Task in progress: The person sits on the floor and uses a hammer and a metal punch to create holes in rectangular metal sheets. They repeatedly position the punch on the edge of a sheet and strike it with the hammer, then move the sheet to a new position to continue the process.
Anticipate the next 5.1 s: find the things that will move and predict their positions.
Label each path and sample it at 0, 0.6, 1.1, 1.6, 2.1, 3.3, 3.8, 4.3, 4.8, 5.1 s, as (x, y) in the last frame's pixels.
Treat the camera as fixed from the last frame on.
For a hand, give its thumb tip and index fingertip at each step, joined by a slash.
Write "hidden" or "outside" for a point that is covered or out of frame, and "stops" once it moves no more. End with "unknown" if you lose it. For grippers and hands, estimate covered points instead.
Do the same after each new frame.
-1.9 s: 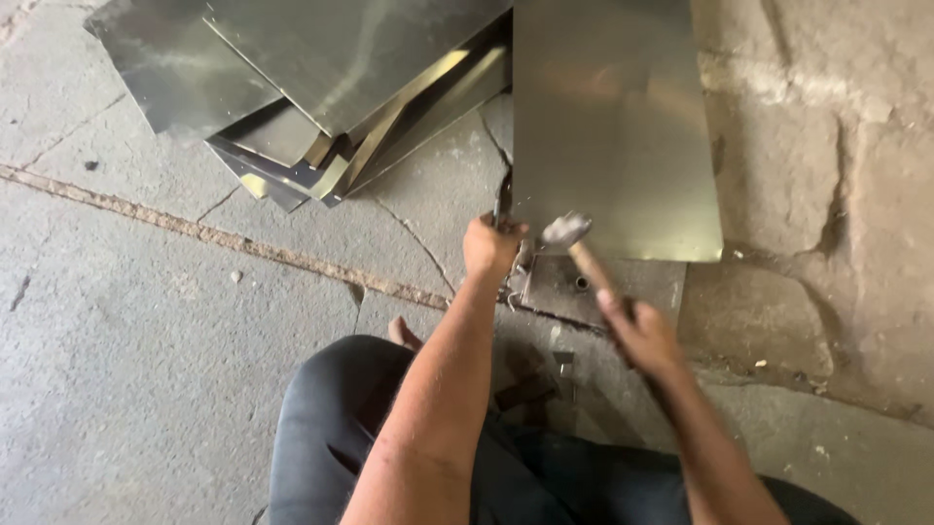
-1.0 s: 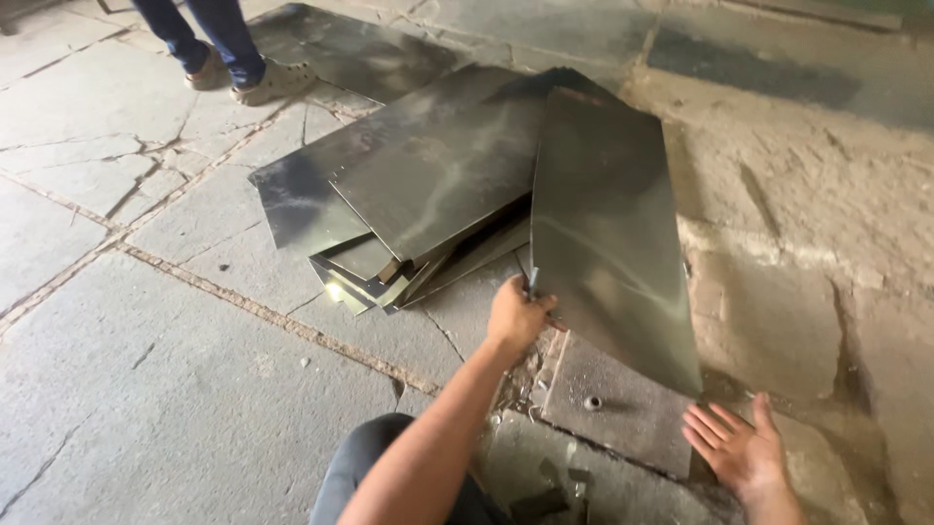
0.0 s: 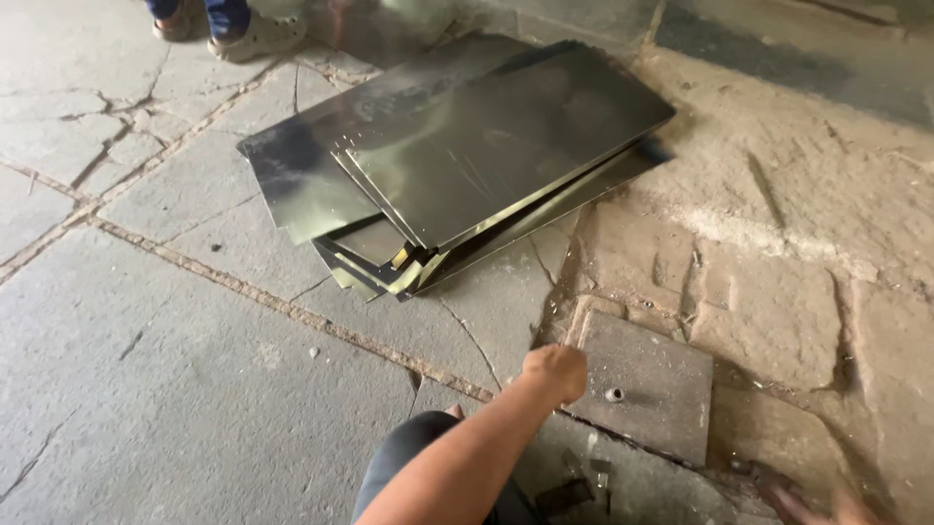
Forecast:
wooden-handled ball-peen hammer: (795, 506) (865, 469) outside (826, 484) stops
thin metal punch: hidden (557, 371) hidden hidden hidden (416, 262) (183, 346) (204, 301) (439, 296) (520, 309)
rectangular metal sheet with folded edge: (504, 139) (504, 139) (504, 139) (504, 139) (504, 139) (513, 157) (459, 254) (554, 226) (549, 174) (582, 205)
left hand: (566, 375)/(564, 372) (553, 379)/(545, 373) (447, 268)/(430, 278) (407, 255)/(389, 270) (427, 267)/(409, 284) (444, 258)/(435, 269) (225, 324)/(236, 330) (232, 264)/(239, 281) (452, 250)/(441, 232) (559, 319)/(527, 313)
right hand: (740, 451)/(753, 425) (776, 480)/(800, 456) (774, 524)/(813, 515) (744, 503)/(768, 483) (733, 505)/(758, 479) (723, 471)/(747, 459) (591, 267)/(557, 280) (622, 220)/(628, 233) (433, 266)/(438, 256) (603, 436)/(604, 424)

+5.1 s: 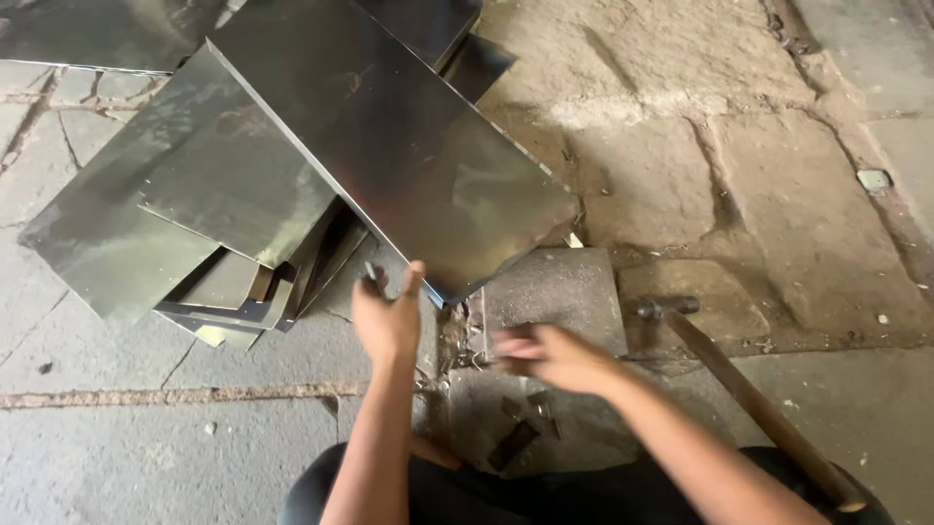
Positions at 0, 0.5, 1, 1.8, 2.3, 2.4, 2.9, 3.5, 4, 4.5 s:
wooden-handled ball-peen hammer: (744, 394) (744, 394) (744, 394) hidden hidden hidden (616, 283) (568, 310) (563, 320) (575, 335)
thin metal punch: (374, 277) (344, 296) (432, 325) (350, 334) (409, 322) (416, 326) (432, 313) stops
rectangular metal sheet with folded edge: (387, 139) (402, 143) (388, 158) (376, 136) (376, 139) (383, 152) (390, 164) stops
left hand: (416, 270)/(385, 277) (391, 298)/(364, 305) (442, 300)/(450, 312) (348, 309)/(361, 311) (429, 297)/(428, 303) (441, 295)/(437, 309) (461, 292)/(451, 304) stops
right hand: (499, 362)/(503, 346) (636, 330)/(646, 308) (652, 316)/(664, 300) (469, 225)/(475, 211) (508, 295)/(500, 302) (572, 323)/(583, 306) (614, 297)/(617, 310) (555, 301)/(569, 324) (553, 316)/(573, 318) (566, 336)/(583, 354)

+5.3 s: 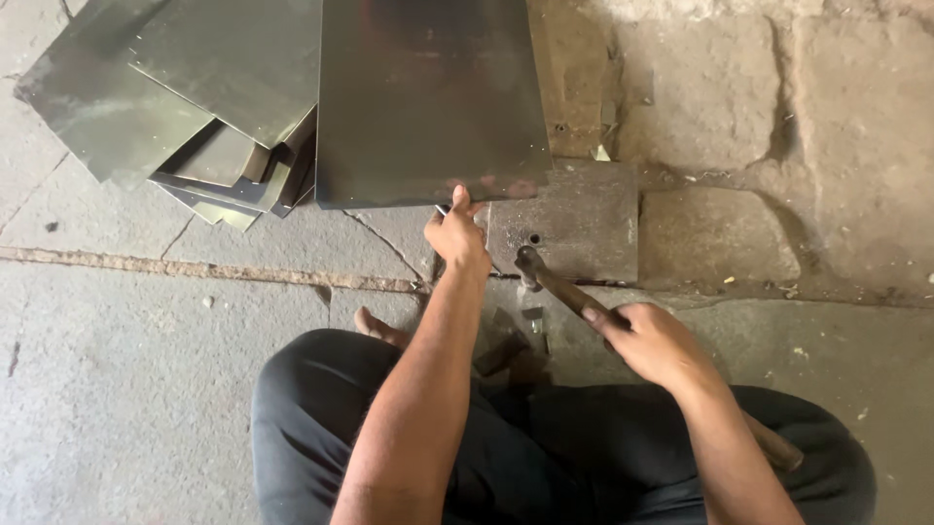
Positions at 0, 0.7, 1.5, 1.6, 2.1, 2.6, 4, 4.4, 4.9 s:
wooden-handled ball-peen hammer: (620, 327) (645, 298) (657, 296) (658, 295) (660, 299) (664, 296) (681, 253) (693, 270) (690, 267)
thin metal punch: (444, 214) (452, 230) (455, 245) (455, 244) (565, 205) (551, 192) (545, 194) (541, 201) (534, 187)
rectangular metal sheet with folded edge: (423, 51) (431, 75) (437, 83) (438, 82) (445, 79) (437, 88) (435, 62) (436, 66) (444, 58)
left hand: (460, 188)/(465, 199) (468, 204)/(475, 210) (471, 220)/(478, 231) (471, 220)/(478, 230) (572, 219)/(572, 204) (563, 204)/(552, 199) (556, 218)/(548, 213) (550, 213)/(553, 208) (558, 192)/(547, 194)
right hand: (592, 315)/(621, 352) (623, 283)/(644, 320) (635, 276)/(653, 320) (634, 277)/(653, 320) (633, 296)/(655, 330) (636, 297)/(667, 333) (682, 277)/(664, 303) (695, 269)/(672, 292) (692, 270)/(674, 293)

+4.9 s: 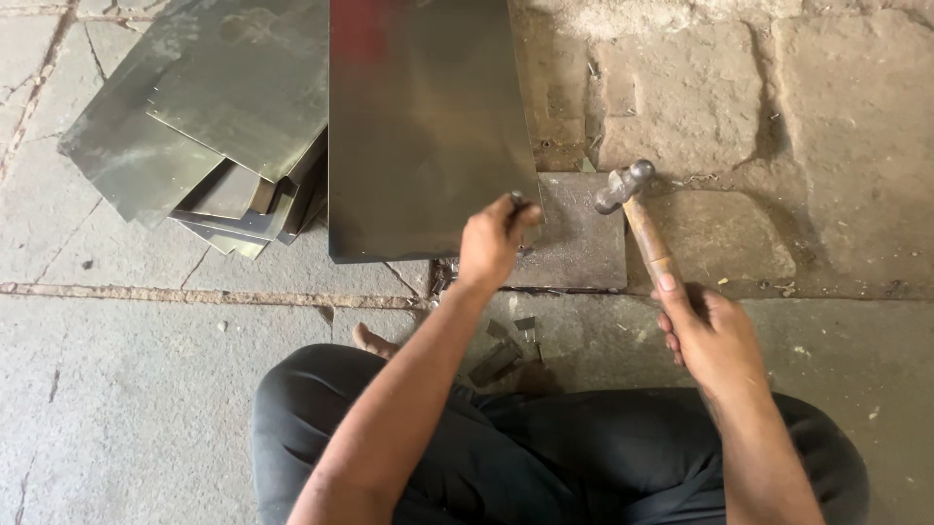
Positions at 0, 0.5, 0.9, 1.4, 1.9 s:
wooden-handled ball-peen hammer: (664, 277) (626, 292) (577, 271) (608, 255) (631, 271)
thin metal punch: (515, 207) (441, 239) (450, 244) (444, 226) (170, 171)
rectangular metal sheet with folded edge: (423, 95) (403, 81) (408, 91) (362, 63) (223, 36)
left hand: (536, 211)/(529, 213) (465, 233)/(467, 248) (469, 235)/(459, 249) (450, 214)/(450, 223) (234, 164)/(240, 166)
right hand: (663, 280)/(653, 303) (619, 305)/(636, 330) (566, 274)/(594, 282) (591, 264)/(631, 250) (620, 293)/(638, 275)

